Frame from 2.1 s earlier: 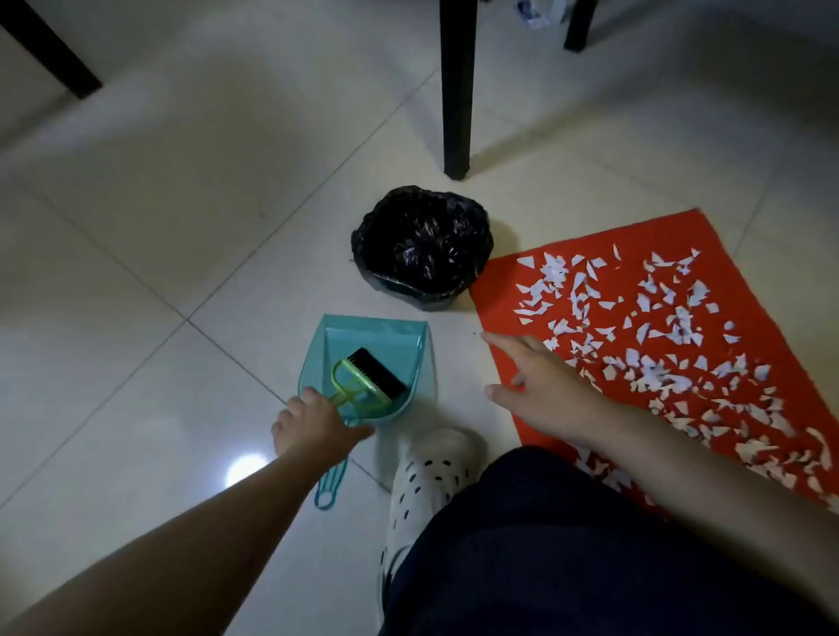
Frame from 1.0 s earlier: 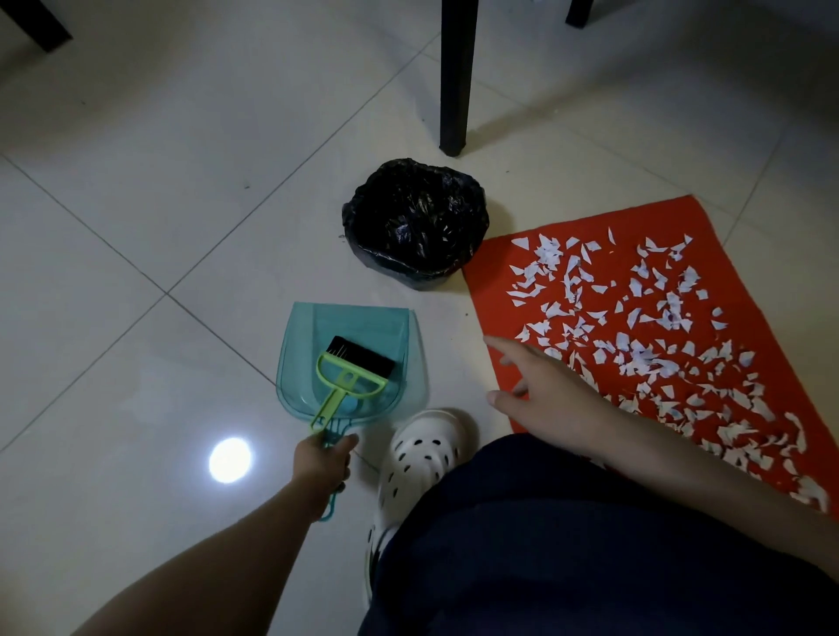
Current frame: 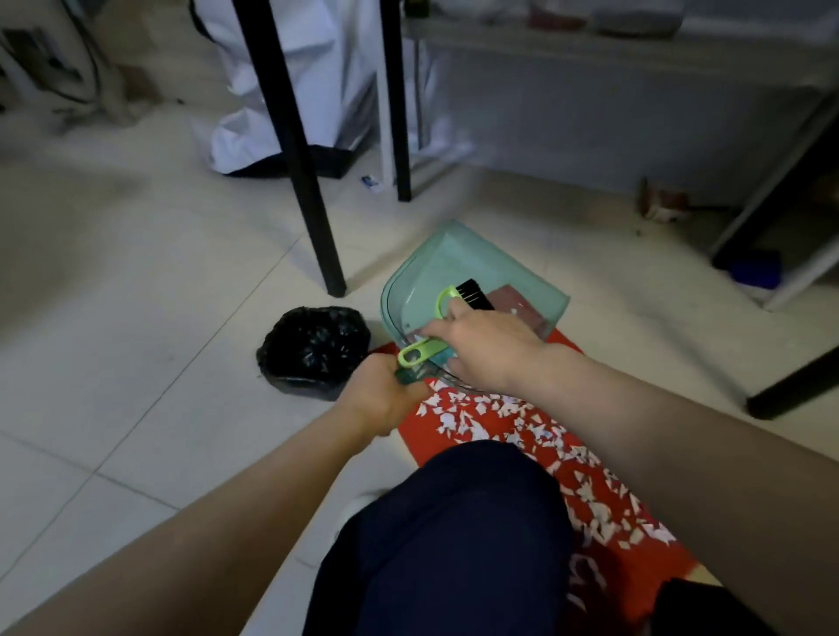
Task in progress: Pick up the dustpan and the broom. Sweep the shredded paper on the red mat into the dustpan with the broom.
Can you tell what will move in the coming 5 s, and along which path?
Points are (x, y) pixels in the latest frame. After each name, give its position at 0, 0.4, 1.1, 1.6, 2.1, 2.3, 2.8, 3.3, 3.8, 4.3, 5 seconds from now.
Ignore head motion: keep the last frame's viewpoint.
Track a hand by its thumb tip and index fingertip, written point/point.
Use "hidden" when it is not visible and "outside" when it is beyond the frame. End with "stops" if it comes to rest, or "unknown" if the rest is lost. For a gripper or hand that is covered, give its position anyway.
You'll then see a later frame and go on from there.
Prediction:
translucent teal dustpan: (461, 299) (492, 302) (539, 288) (578, 312) (584, 348) (586, 356) (599, 372) (603, 386) (609, 395) stops
small green hand broom: (454, 312) (550, 316) (699, 374) (702, 373) (673, 406) (676, 429) (681, 470) (726, 512) (706, 515) (697, 513) (707, 494)
shredded white paper: (537, 439) (537, 439) (537, 439) (537, 439) (537, 439) (537, 439) (537, 439) (537, 439) (558, 456) stops
left hand: (420, 387)/(418, 395) (466, 367)/(455, 374) (514, 345)/(489, 351) (555, 350)/(536, 355) (565, 380)/(547, 387) (571, 393)/(555, 403) (586, 415)/(568, 426) (591, 428)/(567, 441) (594, 436)/(572, 444) stops
right hand: (455, 352)/(424, 329) (548, 302)/(543, 298) (743, 339)/(737, 346) (729, 337)/(723, 338) (688, 379)/(680, 386) (692, 405)/(692, 406) (702, 459)/(684, 466) (752, 505)/(733, 506) (714, 498)/(704, 502) (702, 496)/(693, 501) (714, 481)/(704, 494)

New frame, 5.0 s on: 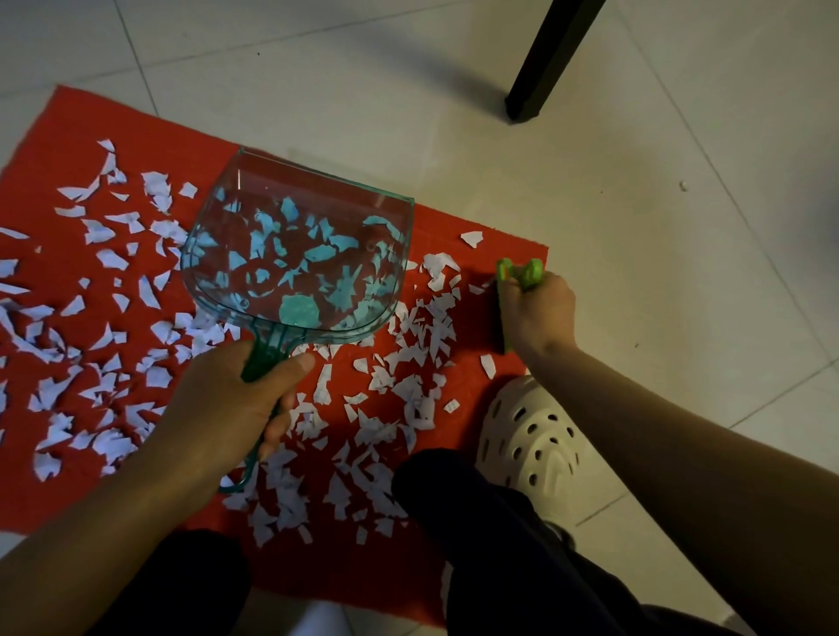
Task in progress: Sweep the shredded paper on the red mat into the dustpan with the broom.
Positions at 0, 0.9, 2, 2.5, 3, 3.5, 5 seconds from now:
small green hand broom: (509, 291) (500, 317) (486, 330) (485, 349) (471, 351) (459, 342) (451, 346)
right hand: (509, 267)/(505, 290) (516, 289)/(499, 286) (501, 300)/(483, 298) (495, 319)/(479, 317) (482, 332)/(472, 317) (464, 307)/(450, 327) (461, 320)/(447, 312)

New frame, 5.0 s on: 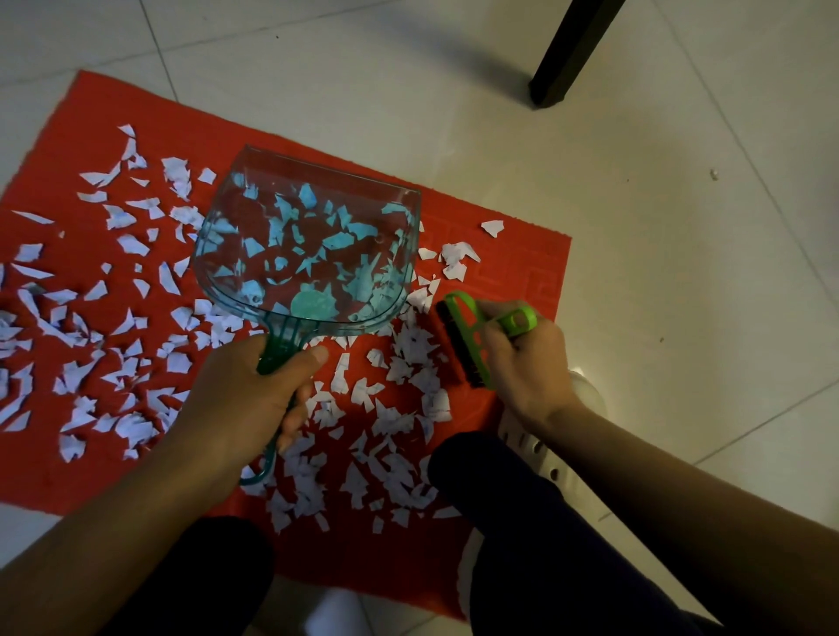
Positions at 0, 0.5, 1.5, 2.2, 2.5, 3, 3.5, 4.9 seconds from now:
translucent teal dustpan: (308, 244) (307, 243) (305, 242) (308, 241) (311, 242) (307, 242) (297, 244) (272, 239)
small green hand broom: (472, 336) (470, 328) (478, 262) (527, 252) (529, 229) (503, 231) (489, 250) (443, 279)
left hand: (325, 342)/(303, 389) (326, 340)/(304, 387) (321, 339)/(304, 387) (327, 338)/(308, 386) (330, 339)/(311, 388) (323, 339)/(307, 386) (316, 340)/(301, 384) (304, 333)/(288, 374)
right hand: (484, 309)/(468, 301) (479, 299)/(467, 298) (481, 256)/(487, 269) (544, 229)/(534, 239) (536, 208)/(525, 226) (508, 225)/(502, 240) (499, 238)/(498, 247) (460, 267)/(450, 268)

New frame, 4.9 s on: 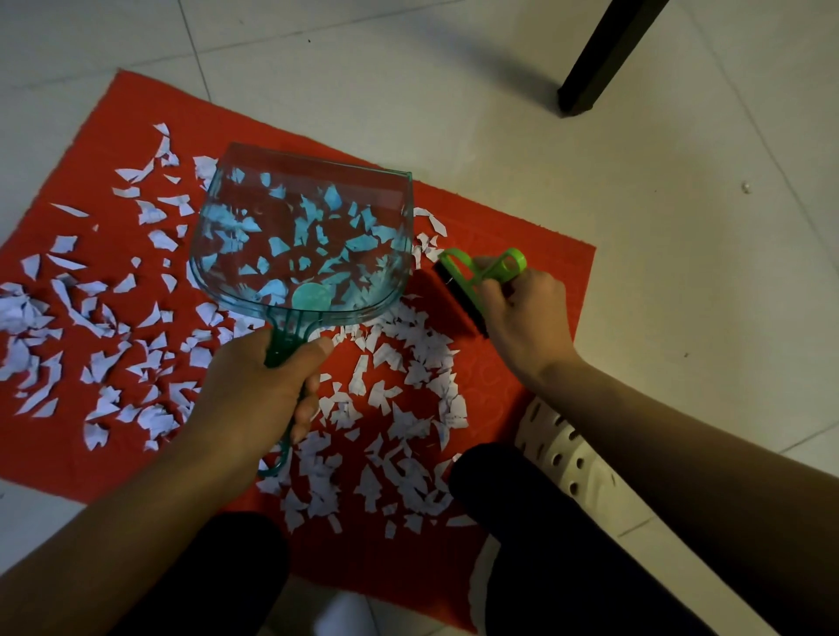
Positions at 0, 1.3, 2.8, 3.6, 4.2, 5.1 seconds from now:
translucent teal dustpan: (303, 239) (280, 239) (254, 239) (243, 242) (240, 249) (257, 302)
small green hand broom: (468, 285) (467, 253) (419, 216) (441, 247) (457, 269) (452, 322)
shredded white paper: (347, 349) (338, 347) (330, 339) (327, 340) (327, 339) (327, 370)
left hand: (330, 334)/(312, 373) (309, 330)/(296, 375) (290, 329)/(282, 376) (284, 330)/(276, 377) (280, 342)/(271, 391) (295, 392)/(284, 441)
right hand: (486, 273)/(475, 274) (482, 246)/(480, 253) (432, 213)/(434, 231) (457, 241)/(454, 244) (471, 266)/(471, 274) (461, 301)/(459, 309)

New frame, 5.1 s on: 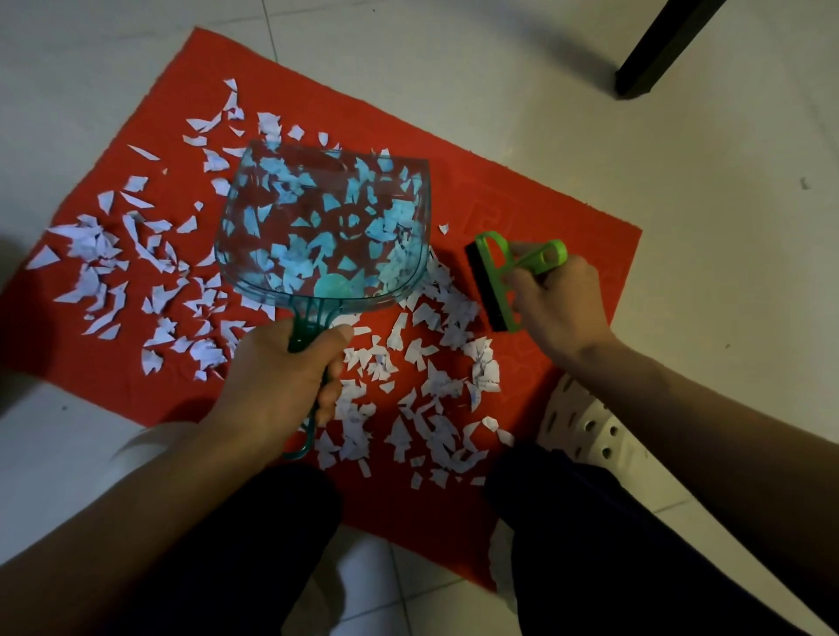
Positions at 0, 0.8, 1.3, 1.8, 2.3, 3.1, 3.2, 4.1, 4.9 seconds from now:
translucent teal dustpan: (324, 231) (312, 243) (309, 246) (306, 244) (301, 244) (294, 245) (296, 245) (294, 262) (291, 271)
small green hand broom: (498, 278) (527, 304) (520, 299) (504, 277) (491, 270) (509, 276) (493, 276) (466, 372) (458, 473)
shredded white paper: (374, 315) (377, 317) (375, 318) (374, 317) (372, 316) (371, 316) (372, 316) (371, 332) (370, 339)
left hand: (349, 322)/(336, 366) (337, 329)/(322, 378) (334, 333)/(320, 378) (332, 330)/(319, 376) (329, 330)/(313, 377) (326, 329)/(313, 378) (326, 328)/(312, 377) (323, 343)/(311, 392) (324, 350)/(314, 391)
right hand: (511, 255)/(506, 268) (535, 293)/(528, 311) (530, 286)/(524, 311) (510, 258)/(509, 285) (498, 253)/(497, 277) (513, 255)/(517, 278) (491, 267)/(497, 290) (471, 348)/(461, 362) (446, 465)/(452, 470)

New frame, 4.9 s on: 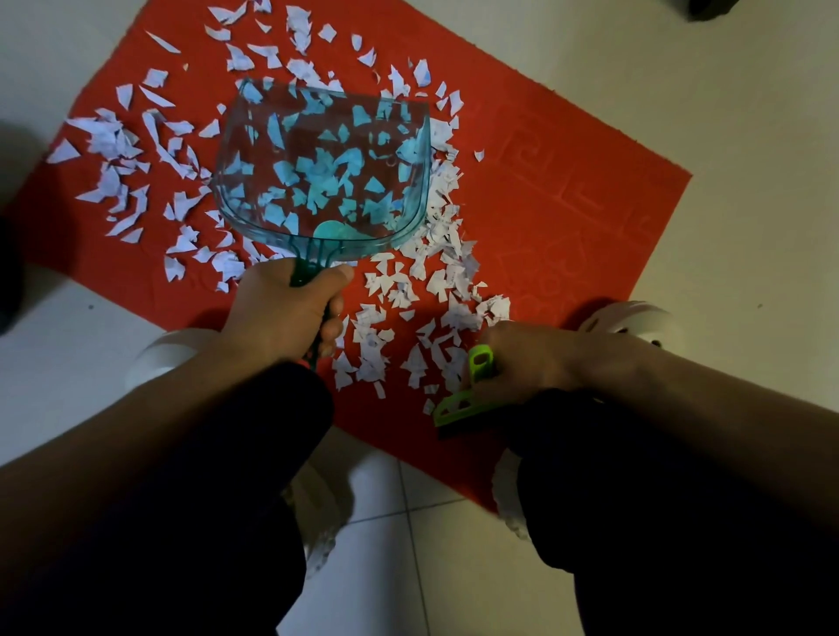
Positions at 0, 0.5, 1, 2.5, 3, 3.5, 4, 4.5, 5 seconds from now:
small green hand broom: (473, 397) (483, 400) (491, 383) (489, 311) (486, 302) (483, 287) (481, 276) (482, 271) (486, 309)
right hand: (463, 389)/(468, 394) (476, 389)/(489, 390) (486, 372)/(495, 374) (501, 310)/(476, 308) (505, 303)/(478, 298) (497, 288)/(475, 283) (498, 274)/(473, 267) (504, 265)/(476, 258) (491, 292)/(493, 294)

